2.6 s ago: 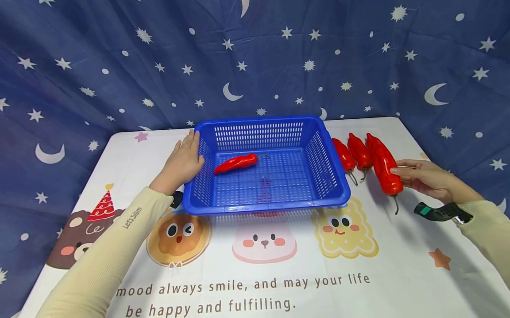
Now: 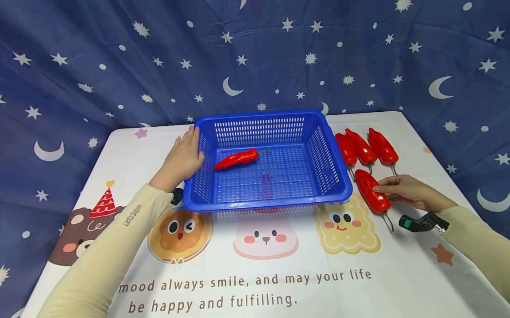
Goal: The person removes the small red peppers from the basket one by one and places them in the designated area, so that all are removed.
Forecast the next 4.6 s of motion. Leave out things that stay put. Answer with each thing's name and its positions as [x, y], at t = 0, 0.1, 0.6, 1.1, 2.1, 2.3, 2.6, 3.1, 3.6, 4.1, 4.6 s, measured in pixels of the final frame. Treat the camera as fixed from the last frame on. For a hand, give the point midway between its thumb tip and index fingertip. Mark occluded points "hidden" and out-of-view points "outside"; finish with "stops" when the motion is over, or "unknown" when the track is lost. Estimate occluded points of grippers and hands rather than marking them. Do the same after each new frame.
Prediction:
right hand: [372, 187] [374, 187] [377, 187] [388, 178] [350, 129] [333, 124] [310, 121] [275, 124] [250, 130] [242, 135] [241, 142]

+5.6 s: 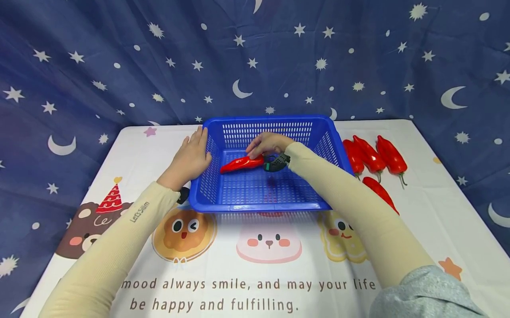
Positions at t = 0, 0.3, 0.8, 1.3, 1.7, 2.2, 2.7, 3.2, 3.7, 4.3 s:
red pepper: [243, 163] [243, 166] [243, 167] [244, 169] [247, 170] [247, 169] [247, 171] [249, 170] [273, 146] [350, 142]
right hand: [248, 156] [247, 159] [248, 163] [250, 167] [251, 168] [252, 167] [250, 170] [254, 169] [279, 146] [360, 147]

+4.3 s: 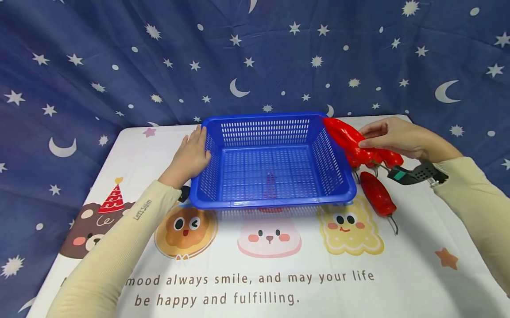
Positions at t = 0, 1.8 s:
red pepper: [346, 137] [399, 191]
right hand: [356, 142] [405, 193]

